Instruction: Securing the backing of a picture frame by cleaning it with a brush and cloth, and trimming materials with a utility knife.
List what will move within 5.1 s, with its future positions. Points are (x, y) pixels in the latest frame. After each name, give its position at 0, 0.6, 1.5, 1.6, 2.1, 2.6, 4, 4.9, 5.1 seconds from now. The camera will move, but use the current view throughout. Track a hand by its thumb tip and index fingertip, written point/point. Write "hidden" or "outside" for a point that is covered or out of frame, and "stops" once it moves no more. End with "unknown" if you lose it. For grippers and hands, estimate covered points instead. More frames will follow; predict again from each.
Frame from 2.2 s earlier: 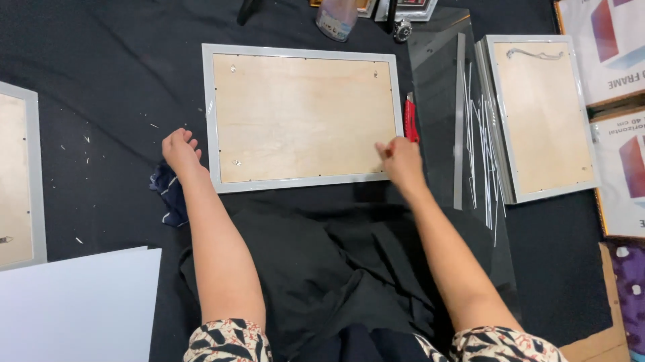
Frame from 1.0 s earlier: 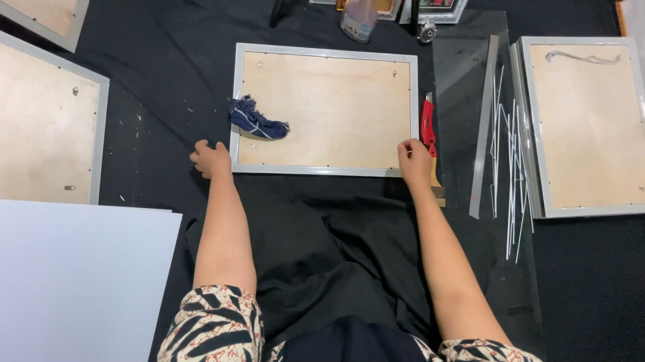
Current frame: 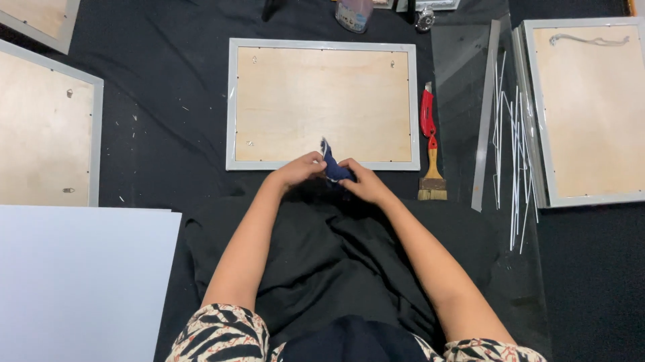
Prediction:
dark blue cloth rag: (334, 167) (406, 167) (246, 150) (243, 143) (227, 110) (212, 79) (397, 54) (408, 144) (406, 153)
left hand: (326, 162)/(326, 166) (215, 130)/(218, 132) (215, 121)/(220, 119) (210, 120)/(215, 118) (198, 116)/(200, 112) (204, 105)/(207, 103) (257, 128)/(239, 119) (237, 126)/(218, 121) (234, 124)/(217, 121)
right hand: (340, 183)/(338, 166) (382, 166)/(393, 155) (240, 159)/(245, 166) (237, 187)/(234, 180) (227, 159)/(227, 157) (225, 92)/(216, 89) (401, 75)/(393, 60) (413, 143)/(411, 141) (399, 146)/(408, 150)

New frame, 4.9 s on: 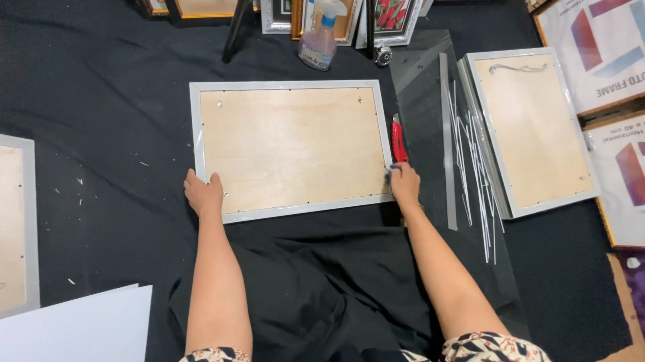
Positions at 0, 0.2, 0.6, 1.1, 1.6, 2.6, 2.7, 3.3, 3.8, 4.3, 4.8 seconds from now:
gray picture frame with plywood backing: (292, 149) (292, 150) (290, 158) (291, 153) (309, 157) (308, 160) (309, 160) (314, 161) (321, 162) (325, 167) (328, 169)
dark blue cloth rag: (393, 171) (390, 178) (394, 180) (391, 184) (419, 174) (428, 87) (423, 89) (346, 89) (170, 99) (133, 119) (168, 123)
left hand: (213, 174)/(190, 171) (210, 172)/(190, 171) (198, 170)/(193, 177) (179, 161)/(176, 172) (164, 159)/(168, 158) (165, 161)/(161, 155) (166, 159)/(162, 153) (166, 164)/(164, 156) (164, 165)/(169, 158) (163, 167)/(167, 157) (173, 168)/(180, 156)
right hand: (396, 169)/(393, 166) (382, 172)/(389, 174) (387, 173)/(393, 175) (396, 160)/(398, 164) (444, 138)/(429, 152) (445, 87)/(451, 76) (439, 89)/(449, 78) (341, 104)/(345, 85) (183, 125)/(175, 99) (94, 128)/(91, 107) (161, 134)/(156, 114)

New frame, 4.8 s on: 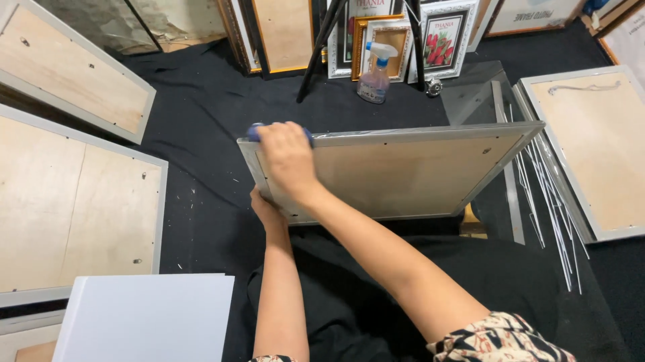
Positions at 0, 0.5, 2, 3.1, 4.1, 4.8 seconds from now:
gray picture frame with plywood backing: (381, 179) (374, 174) (364, 166) (388, 171) (367, 162) (364, 161)
dark blue cloth rag: (264, 132) (485, 110) (475, 183) (479, 203) (458, 161) (464, 148)
left hand: (258, 178)/(263, 173) (256, 181)/(262, 176) (253, 171)/(256, 167) (314, 148)/(299, 138) (375, 214)/(377, 215) (371, 212)/(375, 212)
right hand: (259, 139)/(257, 126) (483, 121)/(494, 104) (467, 171)/(475, 169) (473, 182)/(479, 179) (462, 152)/(483, 148) (472, 136)/(490, 134)

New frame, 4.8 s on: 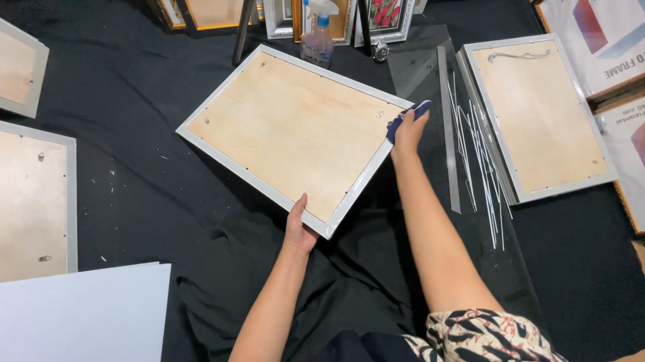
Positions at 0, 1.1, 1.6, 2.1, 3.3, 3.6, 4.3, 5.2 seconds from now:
gray picture frame with plywood backing: (295, 137) (306, 135) (297, 130) (305, 137) (280, 140) stops
dark blue cloth rag: (404, 121) (366, 183) (337, 222) (385, 215) (351, 160) (394, 147) (327, 207) (387, 161)
left hand: (303, 193)/(311, 192) (306, 191)/(320, 187) (297, 188)/(314, 183) (247, 166)/(260, 166) (291, 169)/(295, 172) (280, 171)/(289, 172) (284, 178)/(288, 179) (266, 171)/(278, 172)
right hand: (411, 107)/(429, 105) (362, 173)/(388, 165) (330, 214)/(354, 204) (377, 202)/(386, 193) (357, 144)/(369, 149) (413, 124)/(418, 144) (402, 130)/(405, 144) (405, 145)/(401, 154)

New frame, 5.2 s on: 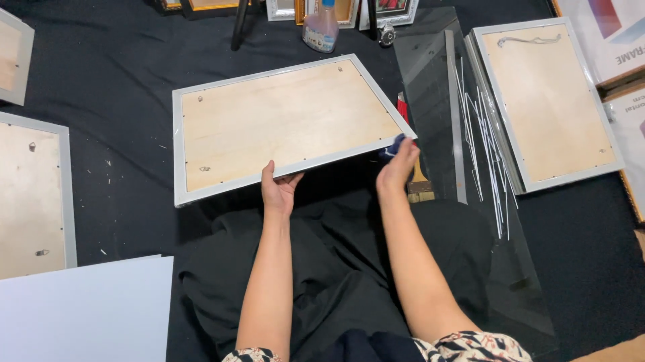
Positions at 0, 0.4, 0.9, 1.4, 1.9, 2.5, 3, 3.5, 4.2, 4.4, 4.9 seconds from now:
gray picture frame with plywood backing: (288, 127) (289, 126) (290, 121) (286, 120) (272, 122) (274, 124) (268, 125) (286, 122) (326, 124) (325, 123) (271, 158)
dark blue cloth rag: (393, 149) (393, 136) (296, 161) (284, 171) (229, 180) (171, 178) (158, 186) (174, 193) (226, 154) (216, 134) (181, 212)
left hand: (269, 158)/(280, 159) (273, 163)/(280, 161) (270, 159)/(285, 159) (263, 160)/(273, 160) (205, 172)/(194, 188) (162, 163)/(157, 188) (156, 171)/(158, 191) (165, 183)/(167, 190) (227, 145)/(208, 153) (220, 130)/(208, 136) (199, 211)/(188, 204)
right hand: (411, 133)/(406, 142) (394, 129)/(400, 135) (307, 158)/(317, 154) (378, 130)/(365, 142) (355, 152)/(348, 162) (357, 156)/(350, 166) (356, 155)/(350, 164) (382, 139)/(368, 151) (347, 164)/(341, 160) (356, 163)/(350, 155) (339, 177)/(327, 164)

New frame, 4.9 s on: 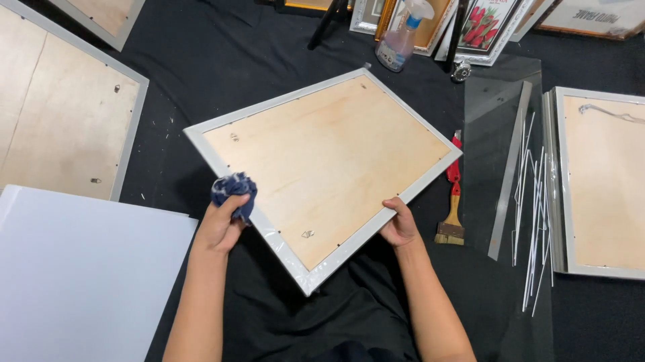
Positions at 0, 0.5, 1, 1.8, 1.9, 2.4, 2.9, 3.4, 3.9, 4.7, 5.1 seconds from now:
gray picture frame with plywood backing: (328, 166) (277, 152) (303, 134) (311, 133) (311, 133) (314, 129) (312, 128) (309, 132) (304, 135) (344, 153) (352, 146)
dark blue cloth rag: (234, 193) (229, 232) (286, 210) (329, 198) (286, 197) (235, 156) (218, 212) (300, 218) (279, 218) hidden hidden
left hand: (249, 197)/(242, 187) (240, 223)/(226, 223) (297, 200)/(280, 198) (333, 225)/(340, 203) (288, 220)/(294, 200) (232, 149)/(223, 151) (203, 196)/(216, 201) (281, 204)/(284, 196) (269, 185)/(264, 180) (223, 137)/(247, 135) (229, 118)/(252, 111)
right hand: (386, 203)/(376, 186) (349, 144)/(340, 148) (380, 180)/(373, 180) (389, 188)/(386, 185) (391, 188)/(388, 185) (388, 187)/(386, 183) (393, 189)/(389, 187) (385, 193)/(377, 190) (366, 194)/(360, 191) (404, 178)/(396, 173) (398, 182)/(395, 175)

